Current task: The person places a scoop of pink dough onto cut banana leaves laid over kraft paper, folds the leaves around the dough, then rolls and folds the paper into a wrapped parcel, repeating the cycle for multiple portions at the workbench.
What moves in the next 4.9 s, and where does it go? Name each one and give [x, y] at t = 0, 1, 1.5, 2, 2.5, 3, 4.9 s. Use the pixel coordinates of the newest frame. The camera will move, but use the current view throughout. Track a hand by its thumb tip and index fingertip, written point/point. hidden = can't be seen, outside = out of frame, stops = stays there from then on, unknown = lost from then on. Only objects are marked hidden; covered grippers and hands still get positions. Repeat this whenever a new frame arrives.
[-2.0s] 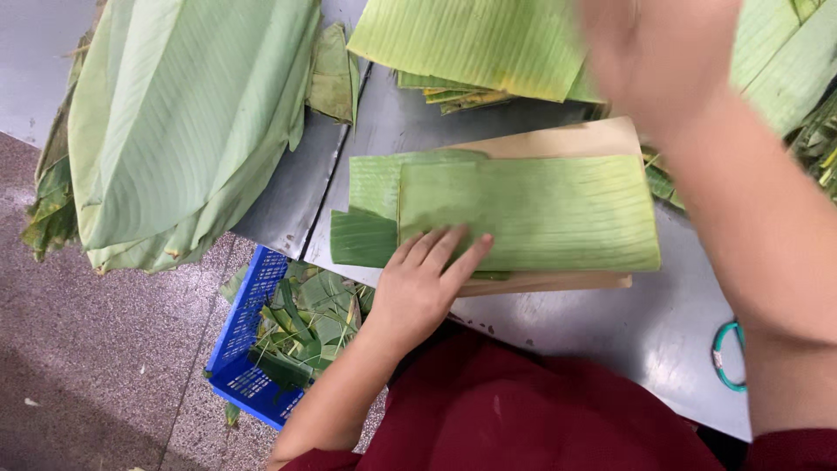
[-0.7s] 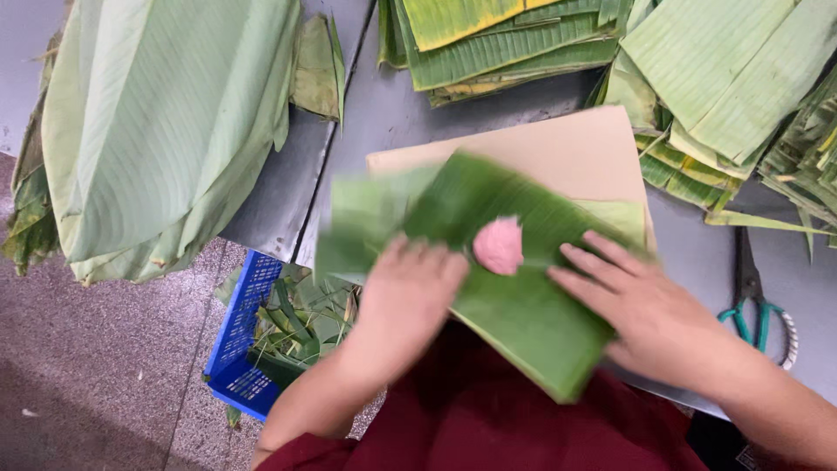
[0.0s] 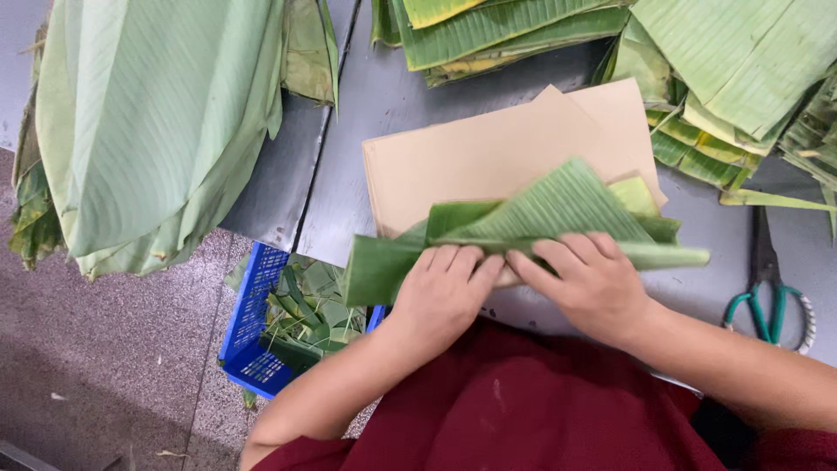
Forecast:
pale and dark green leaf pieces: [382, 266] [337, 218] [329, 222] [321, 226] [312, 231] hidden hidden
glossy dark green banana leaf: [556, 216] [565, 171] hidden hidden hidden hidden hidden
kraft paper wrapper: [523, 157] [508, 204] [512, 194] [490, 189] [501, 197] [543, 307] hidden
left hand: [480, 282]/[494, 252] [417, 231]/[420, 211] [424, 234]/[426, 216] [408, 211]/[408, 196] [405, 198]/[403, 162] [412, 257]/[423, 244] [486, 253]/[492, 239]
right hand: [539, 279]/[516, 249] [574, 213]/[571, 189] [544, 196]/[555, 148] [559, 192]/[539, 157] [592, 146]/[580, 111] [553, 264]/[586, 164] unknown

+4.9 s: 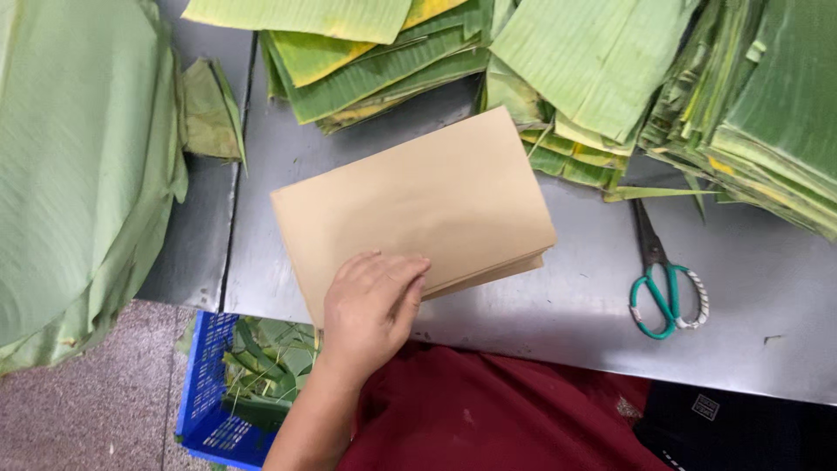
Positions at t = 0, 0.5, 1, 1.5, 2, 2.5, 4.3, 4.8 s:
layered banana leaf strips: [588, 59] [588, 59] [588, 59] [588, 59] [598, 31] [605, 27] [177, 301] [339, 242]
left hand: [416, 279]/[418, 265] [414, 282]/[415, 267] [422, 283]/[421, 263] [435, 292]/[430, 264] [438, 289]/[431, 260] [438, 286]/[432, 258] [287, 282]/[259, 251] [366, 297]/[381, 270]

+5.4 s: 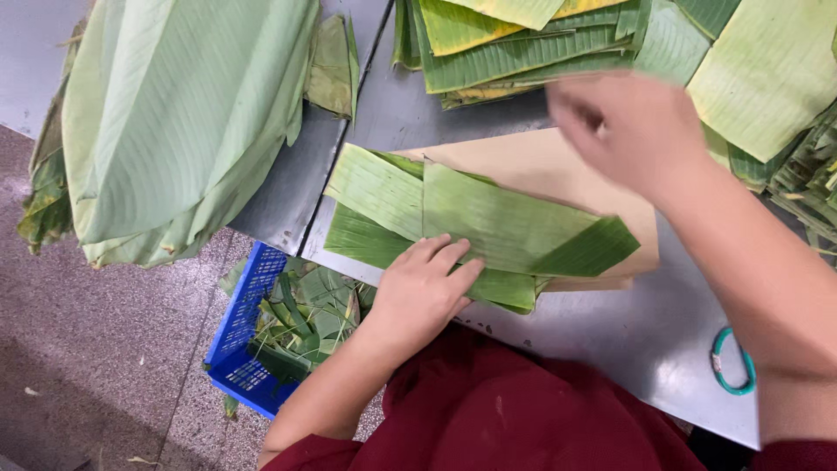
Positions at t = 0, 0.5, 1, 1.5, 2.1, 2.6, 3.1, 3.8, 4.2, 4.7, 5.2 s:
layered banana leaf strips: [386, 209] [385, 209] [380, 203] [385, 205] [369, 194] stops
banana leaf with dark folded corner: [523, 229] [522, 224] [449, 200] [519, 224] [645, 238] [645, 235] stops
brown-edged light green banana leaf: [510, 10] [406, 26] [554, 205] [590, 132] [480, 209] stops
pink dough scoop: hidden [524, 12] [567, 143] [620, 105] [495, 220] stops
kraft paper wrapper: [536, 164] [536, 164] [536, 164] [536, 164] [536, 164] [536, 164] [536, 164] [536, 164] [536, 164] [578, 167] [578, 169]
left hand: [462, 304]/[477, 263] [463, 306]/[477, 265] [456, 295]/[466, 270] [461, 289]/[472, 268] [422, 287]/[439, 276] [424, 297]/[419, 284] [422, 290]/[417, 287] [425, 289]/[423, 286] [444, 284]/[427, 280] [431, 277]/[425, 275] [427, 290]/[431, 280]
right hand: [566, 117]/[559, 96] [591, 53]/[571, 45] [574, 226]/[602, 168] [652, 160]/[651, 162] [543, 301]/[536, 254] [549, 291]/[539, 255] [552, 289]/[539, 254] [547, 291]/[535, 257] [546, 287]/[537, 253] [534, 287]/[536, 253] [545, 286]/[539, 253]

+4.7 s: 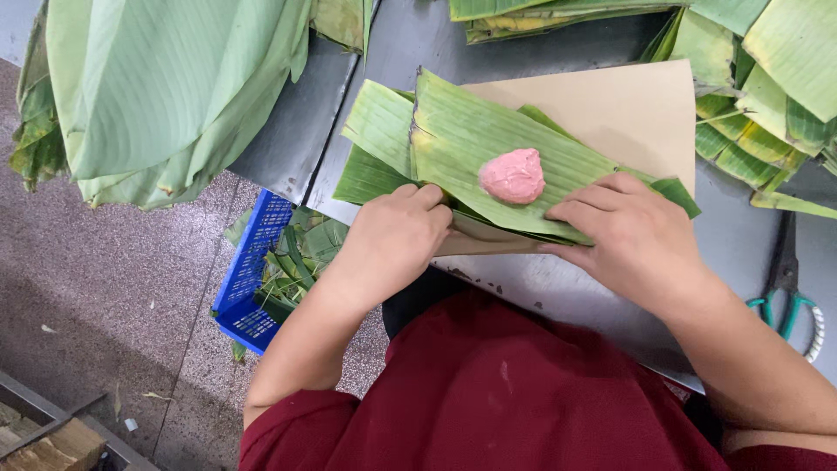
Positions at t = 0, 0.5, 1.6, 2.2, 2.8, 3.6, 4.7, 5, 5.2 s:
layered banana leaf strips: [379, 141] [381, 141] hidden [433, 211] hidden hidden [337, 178] hidden hidden
banana leaf with dark folded corner: [676, 195] [680, 195] hidden [654, 177] hidden hidden hidden hidden hidden
brown-edged light green banana leaf: [501, 160] [503, 159] [529, 171] [529, 203] hidden hidden hidden hidden hidden
kraft paper wrapper: [615, 118] [617, 119] [508, 204] [502, 230] [505, 188] [498, 185] [509, 151] [540, 222] [515, 227]
left hand: [441, 235]/[434, 233] [436, 248]/[441, 238] [461, 187]/[445, 147] [422, 230]/[411, 218] [429, 207]/[422, 193] [431, 213]/[413, 199] [428, 155]/[433, 133] [446, 181]/[448, 161] [434, 203]/[442, 194]
right hand: [547, 250]/[552, 215] [558, 250]/[556, 215] [572, 211]/[567, 186] [580, 229]/[572, 204] [577, 190]/[586, 168] [573, 184]/[571, 151] [581, 145]/[579, 101] [645, 164]/[672, 122] [578, 192]/[610, 127]

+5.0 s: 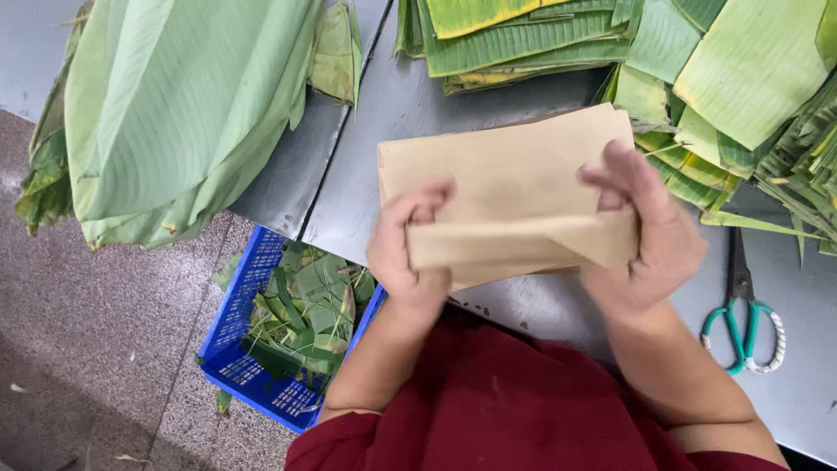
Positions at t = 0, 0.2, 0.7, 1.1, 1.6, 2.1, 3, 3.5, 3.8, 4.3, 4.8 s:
kraft paper wrapper: [521, 245] [499, 251] [576, 275] [734, 273] hidden hidden hidden hidden hidden hidden hidden
yellow-green banana leaf piece: [752, 68] [752, 68] [752, 68] [752, 68] [752, 68] [752, 68] [602, 68] [268, 160] [464, 225] [434, 259] [434, 263]
left hand: [432, 210]/[434, 192] [422, 231]/[429, 223] [519, 295]/[515, 245] [544, 293]/[548, 245] [498, 281]/[498, 229] [500, 278]/[496, 228] [486, 253]/[458, 196] [346, 254]/[331, 238] [455, 287]/[459, 263] [451, 295]/[454, 281] [443, 301]/[446, 291]
right hand: [607, 188]/[623, 150] [552, 216]/[573, 157] [643, 237]/[640, 224] [730, 289]/[759, 254] unknown

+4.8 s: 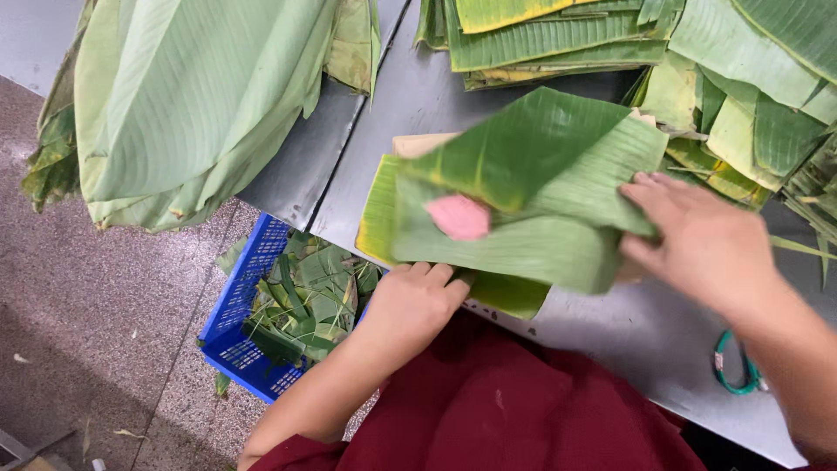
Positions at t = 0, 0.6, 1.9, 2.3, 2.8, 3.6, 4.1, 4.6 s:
yellow-green banana leaf piece: [445, 266] [399, 208] [456, 241] [455, 252] [441, 278] [515, 226] [508, 229] [517, 215]
large split green banana leaf: [536, 196] [569, 215] [624, 214] [645, 188] [553, 221] [651, 206] [641, 230] [639, 220]
pink dough scoop: [459, 217] [495, 249] [562, 232] [531, 168] [500, 215] hidden hidden hidden
kraft paper wrapper: [425, 144] [425, 144] [425, 144] [425, 144] [425, 144] [511, 266] [512, 292] [502, 274]
left hand: [449, 300]/[452, 290] [452, 296]/[473, 278] [439, 284]/[425, 199] [441, 282]/[433, 218] [425, 277]/[454, 229] [477, 240]/[470, 211] [464, 299]/[483, 275] [440, 290]/[442, 267]
right hand: [628, 242]/[634, 187] [686, 246]/[670, 214] [769, 255]/[770, 231] [778, 182]/[783, 160] [642, 245]/[632, 216] [577, 254]/[584, 232] [558, 298]/[543, 271] [581, 284]/[554, 248]

